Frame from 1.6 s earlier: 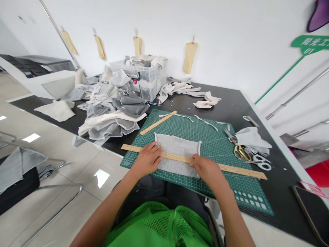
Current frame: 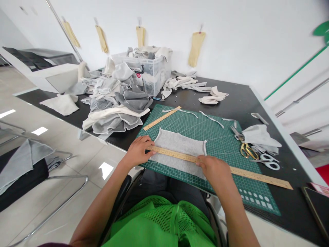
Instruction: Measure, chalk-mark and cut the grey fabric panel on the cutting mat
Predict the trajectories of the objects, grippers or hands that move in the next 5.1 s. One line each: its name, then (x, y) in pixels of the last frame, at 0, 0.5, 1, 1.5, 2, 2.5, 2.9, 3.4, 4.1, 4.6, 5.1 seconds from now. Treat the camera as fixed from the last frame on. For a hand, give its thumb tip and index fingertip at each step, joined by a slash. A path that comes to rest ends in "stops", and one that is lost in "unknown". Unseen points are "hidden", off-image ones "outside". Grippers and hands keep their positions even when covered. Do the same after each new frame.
long wooden ruler: (195, 160) (202, 164) (198, 167) (198, 168) (193, 171) (198, 161) (204, 163) (200, 163) stops
grey fabric panel: (179, 152) (179, 153) (178, 154) (178, 154) (178, 153) (179, 145) (179, 144) (181, 144) stops
left hand: (154, 151)/(155, 146) (149, 152)/(155, 148) (150, 155)/(151, 149) (144, 155)/(150, 148) (144, 156)/(150, 148) (149, 149)/(153, 143) (148, 150)/(153, 142) (169, 151)/(171, 146) (170, 157)/(169, 157) (176, 159)/(182, 155) (173, 159)/(181, 157)
right hand: (200, 163)/(202, 164) (209, 168)/(206, 164) (201, 170)/(203, 168) (205, 172)/(203, 169) (199, 176)/(197, 171) (203, 164)/(200, 158) (193, 162)/(192, 159) (191, 161)/(190, 158) (208, 166)/(207, 163) (207, 166)/(206, 163) (207, 161)/(208, 163)

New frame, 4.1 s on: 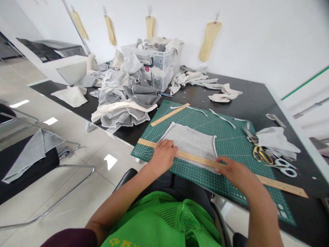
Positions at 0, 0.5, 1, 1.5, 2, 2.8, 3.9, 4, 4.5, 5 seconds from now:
left hand: (178, 155)/(178, 155) (185, 158)/(190, 154) (182, 157)/(190, 156) (186, 157)/(190, 157) (185, 156)/(190, 158) (185, 157)/(190, 159) (191, 162)/(189, 160) (191, 160)/(189, 160) (191, 157)/(189, 158) (192, 160)/(191, 160)
right hand: (218, 168)/(217, 163) (216, 167)/(215, 163) (218, 161)/(218, 164) (216, 169)/(215, 160) (210, 178)/(213, 168) (215, 172)/(218, 168) (213, 181)/(210, 173) (214, 181)/(211, 172) (216, 178)/(219, 171) (217, 172)/(219, 170)

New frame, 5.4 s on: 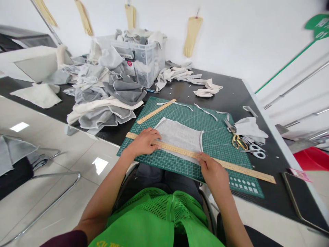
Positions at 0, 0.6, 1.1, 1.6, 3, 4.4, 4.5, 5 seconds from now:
long wooden ruler: (192, 154) (199, 155) (197, 156) (196, 156) (199, 159) (193, 160) (194, 161) (195, 162)
left hand: (160, 148)/(162, 141) (148, 144)/(152, 132) (149, 146)/(145, 139) (142, 144)/(144, 139) (141, 142)/(146, 139) (176, 156)/(181, 147) (176, 156)/(181, 147) unknown
right hand: (201, 158)/(200, 154) (203, 159)/(204, 154) (202, 159)/(203, 155) (201, 160)/(201, 155) (205, 164)/(204, 158) (201, 165)/(201, 162) (199, 159)/(202, 163) (200, 150)/(205, 155)

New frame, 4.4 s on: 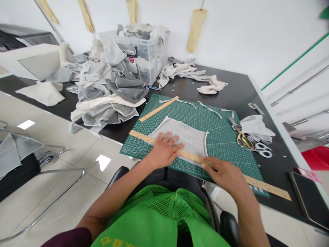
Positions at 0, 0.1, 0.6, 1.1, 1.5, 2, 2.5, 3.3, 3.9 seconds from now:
long wooden ruler: (196, 158) (197, 159) (199, 160) (197, 159) (197, 160) (197, 162) (196, 161) (194, 155) (194, 152)
right hand: (204, 163)/(204, 161) (203, 158)/(206, 161) (204, 148)/(208, 153) (205, 147)/(207, 151) (206, 147)/(209, 151) (206, 147)/(209, 152) (206, 147)/(209, 151) (195, 157)/(196, 157) (195, 153)/(196, 153)

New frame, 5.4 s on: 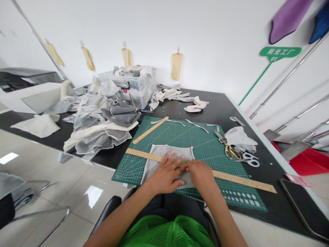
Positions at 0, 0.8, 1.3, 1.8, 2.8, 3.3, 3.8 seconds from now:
long wooden ruler: (191, 169) (186, 164) (192, 164) (192, 164) (188, 164) stops
grey fabric panel: (169, 165) (176, 180) (173, 179) (173, 178) (174, 177) (174, 177) (177, 180)
left hand: (185, 185)/(188, 166) (180, 177)/(182, 166) (154, 160)/(157, 152) (146, 156)/(149, 151) (146, 155)/(148, 152) (148, 154)/(151, 147) (174, 171)/(172, 167)
right hand: (190, 167)/(189, 169) (189, 166)/(189, 166) (200, 168)/(198, 165) (199, 168)/(195, 164) (193, 166)/(191, 164) stops

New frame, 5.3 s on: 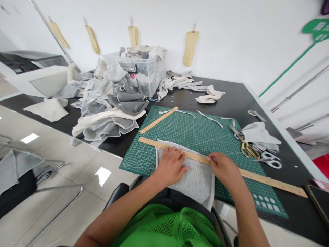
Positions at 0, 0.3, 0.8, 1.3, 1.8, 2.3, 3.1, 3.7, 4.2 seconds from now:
long wooden ruler: (206, 160) (204, 160) (202, 159) (202, 158) stops
left hand: (189, 169)/(187, 156) (189, 169)/(186, 155) (188, 169)/(186, 154) (188, 169)/(185, 153) (189, 168)/(183, 151) (189, 169)/(182, 150) (189, 168)/(180, 149) stops
right hand: (210, 158)/(209, 161) (210, 158)/(208, 159) (202, 160)/(200, 157) (202, 159)/(201, 156) (203, 159)/(200, 155) (204, 158)/(202, 154) (208, 159)/(205, 155) stops

